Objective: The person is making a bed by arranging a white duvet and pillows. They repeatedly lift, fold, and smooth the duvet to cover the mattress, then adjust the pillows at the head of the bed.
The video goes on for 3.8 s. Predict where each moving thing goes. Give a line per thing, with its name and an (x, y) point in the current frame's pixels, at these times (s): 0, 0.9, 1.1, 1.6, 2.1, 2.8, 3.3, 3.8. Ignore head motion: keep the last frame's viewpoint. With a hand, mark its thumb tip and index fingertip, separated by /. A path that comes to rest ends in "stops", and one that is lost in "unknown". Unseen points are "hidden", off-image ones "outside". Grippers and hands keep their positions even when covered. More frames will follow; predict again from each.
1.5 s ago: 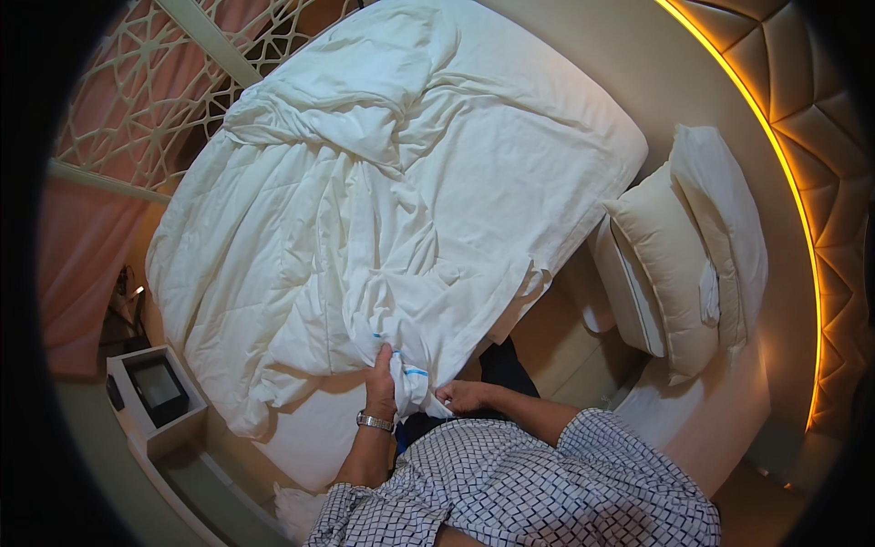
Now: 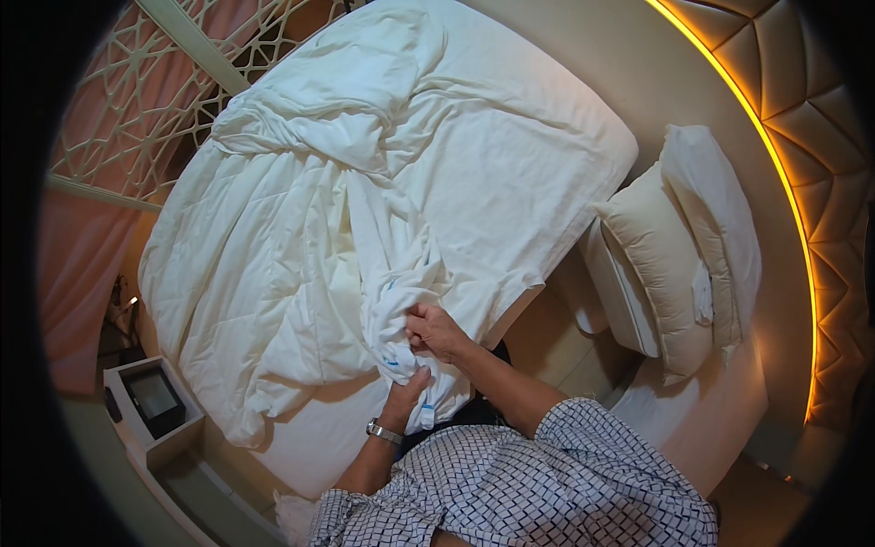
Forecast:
left hand: (426, 371)/(426, 359) (429, 387)/(432, 361) (429, 377)/(428, 363) (422, 376)/(423, 368) (416, 381)/(419, 381) (412, 384)/(410, 374) (389, 394)/(389, 387) (307, 391)/(299, 377)
right hand: (404, 318)/(398, 316) (384, 325)/(390, 331) (385, 319)/(385, 325) (381, 325)/(372, 317) (422, 332)/(432, 316) (394, 320)/(404, 312) (400, 311)/(400, 306) (432, 333)/(449, 314)

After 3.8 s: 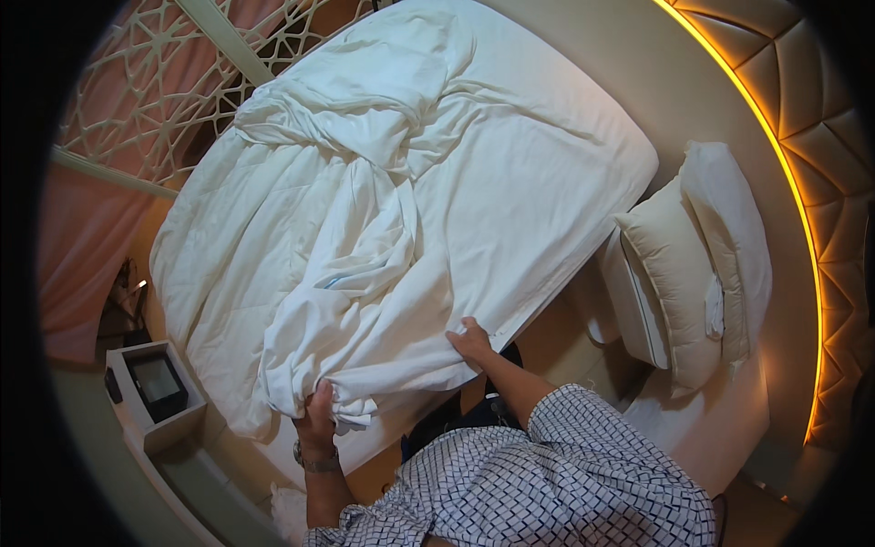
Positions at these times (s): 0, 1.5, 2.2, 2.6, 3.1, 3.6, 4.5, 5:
white duvet cover sheet: (413, 223) (374, 238) (392, 222) (392, 219) (393, 220) (428, 214) (407, 205) (427, 198)
left hand: (324, 387)/(317, 372) (415, 394)/(416, 380) (414, 380)/(415, 368) (414, 376)/(416, 361) (422, 373)/(418, 351) (447, 356)/(463, 357) (480, 359)/(482, 346) (477, 320)/(490, 313)
right hand: (448, 335)/(464, 317) (340, 349)/(340, 343) (431, 342)/(415, 329) (388, 326)/(378, 319) (442, 315)/(431, 294) (461, 308)/(454, 301) (441, 294)/(431, 292) (510, 295)/(509, 321)

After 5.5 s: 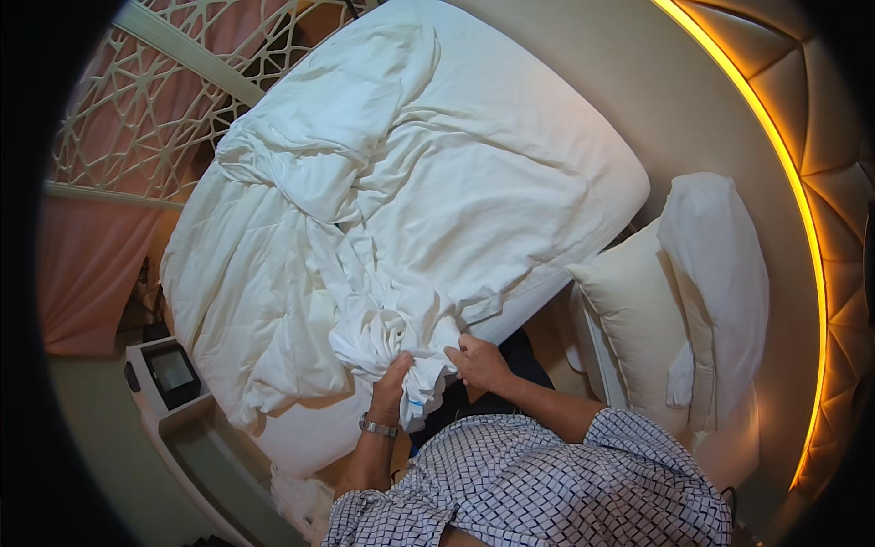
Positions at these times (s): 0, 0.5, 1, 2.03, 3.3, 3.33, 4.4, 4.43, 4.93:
white duvet cover sheet: (386, 232) (363, 241) (359, 252) (358, 248) (371, 241) (371, 242) (378, 240) (378, 239) (393, 232)
left hand: (405, 355)/(417, 350) (398, 349)/(419, 342) (409, 369)/(412, 356) (427, 399)/(427, 384) (445, 385)/(454, 383) (442, 383)/(453, 377) (445, 371)/(454, 361) (444, 369)/(454, 361) (448, 347)/(465, 353)
right hand: (449, 351)/(459, 358) (458, 332)/(450, 331) (433, 399)/(434, 400) (357, 361)/(370, 356) (372, 313)/(381, 311) (372, 312)/(381, 311) (365, 307)/(371, 308) (367, 305)/(373, 307) (502, 335)/(496, 349)

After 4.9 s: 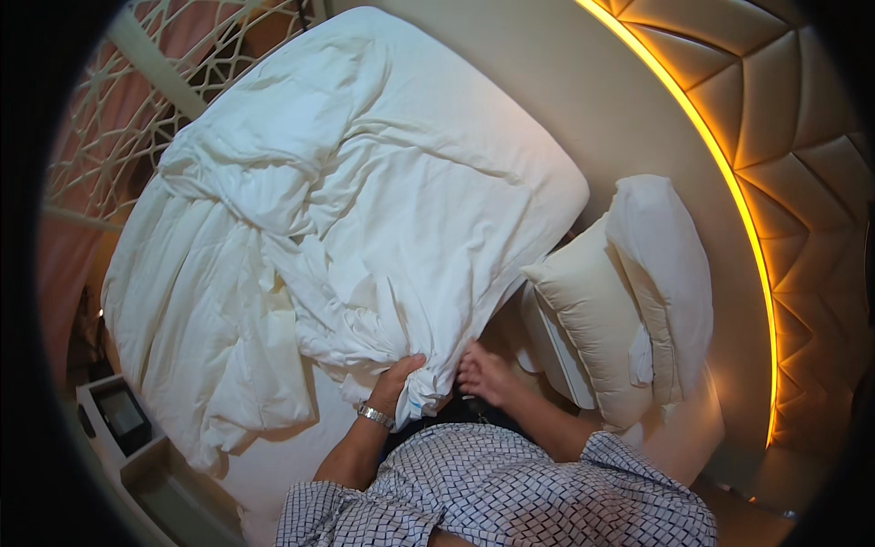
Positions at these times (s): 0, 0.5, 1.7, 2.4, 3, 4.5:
white duvet cover sheet: (353, 243) (378, 234) (351, 243) (363, 241) stops
left hand: (420, 356)/(436, 360) (445, 353)/(445, 354) (424, 376)/(437, 370) (435, 339)/(441, 342) (451, 353)/(452, 350) (416, 350)/(425, 355)
right hand: (470, 339)/(464, 354) (451, 366)/(444, 366) (470, 306)/(455, 305) (448, 364)/(440, 356) (462, 310)/(472, 316) (450, 364)/(448, 369)

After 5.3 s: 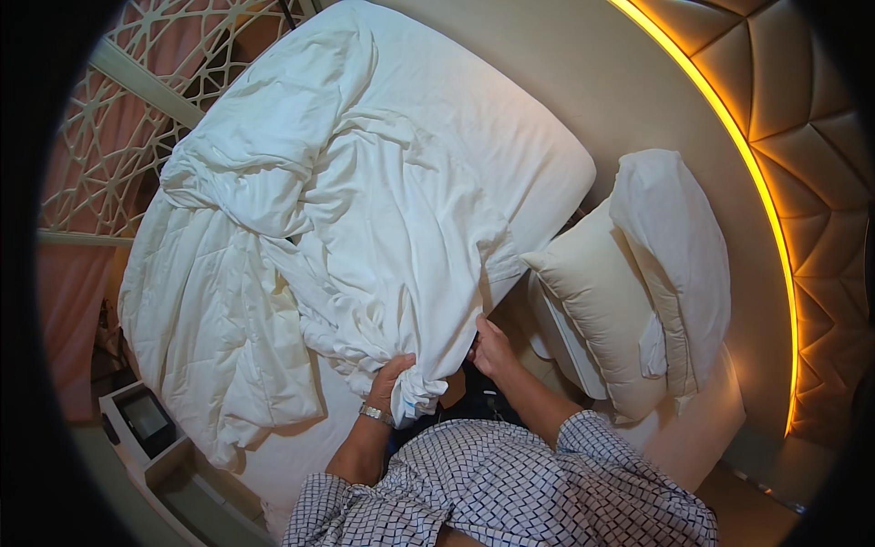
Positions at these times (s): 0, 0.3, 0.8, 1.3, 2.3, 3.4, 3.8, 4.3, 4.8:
left hand: (410, 355)/(430, 356) (422, 367)/(437, 369) (413, 348)/(423, 351) (425, 366)/(438, 367) (396, 366)/(407, 362) (424, 372)/(427, 367) (415, 363)/(428, 360) (410, 355)/(423, 355) (405, 348)/(423, 352)
right hand: (476, 315)/(464, 317) (469, 326)/(466, 331) (466, 341)/(464, 344) (471, 334)/(471, 331) (440, 324)/(430, 336) (384, 316)/(393, 318) (428, 301)/(429, 302) (427, 338)/(421, 334) (431, 371)/(430, 375)

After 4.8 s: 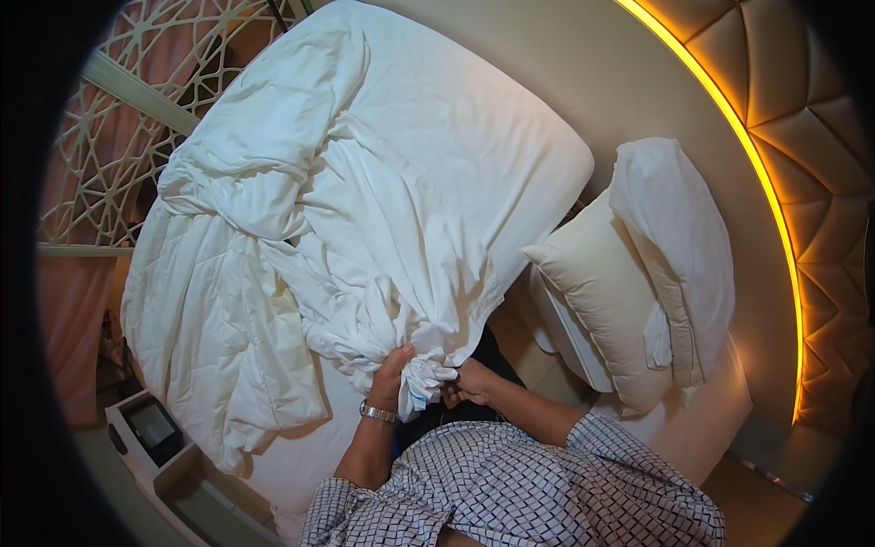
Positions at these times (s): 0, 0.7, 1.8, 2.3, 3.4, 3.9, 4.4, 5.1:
white duvet cover sheet: (353, 239) (340, 246) (337, 245) (337, 243) (332, 249) stops
left hand: (407, 347)/(425, 350) (405, 361)/(422, 363) (406, 360)/(422, 360) (405, 351)/(420, 352) (393, 361)/(409, 356) (406, 357)/(423, 354) (406, 359)/(417, 359) (416, 372)/(415, 358)
right hand: (434, 368)/(433, 373) (394, 304)/(401, 308) (426, 342)/(416, 344) (425, 373)/(427, 374) (399, 330)/(402, 331) (414, 352)/(410, 339) (442, 351)/(445, 339) (363, 368)/(367, 364)

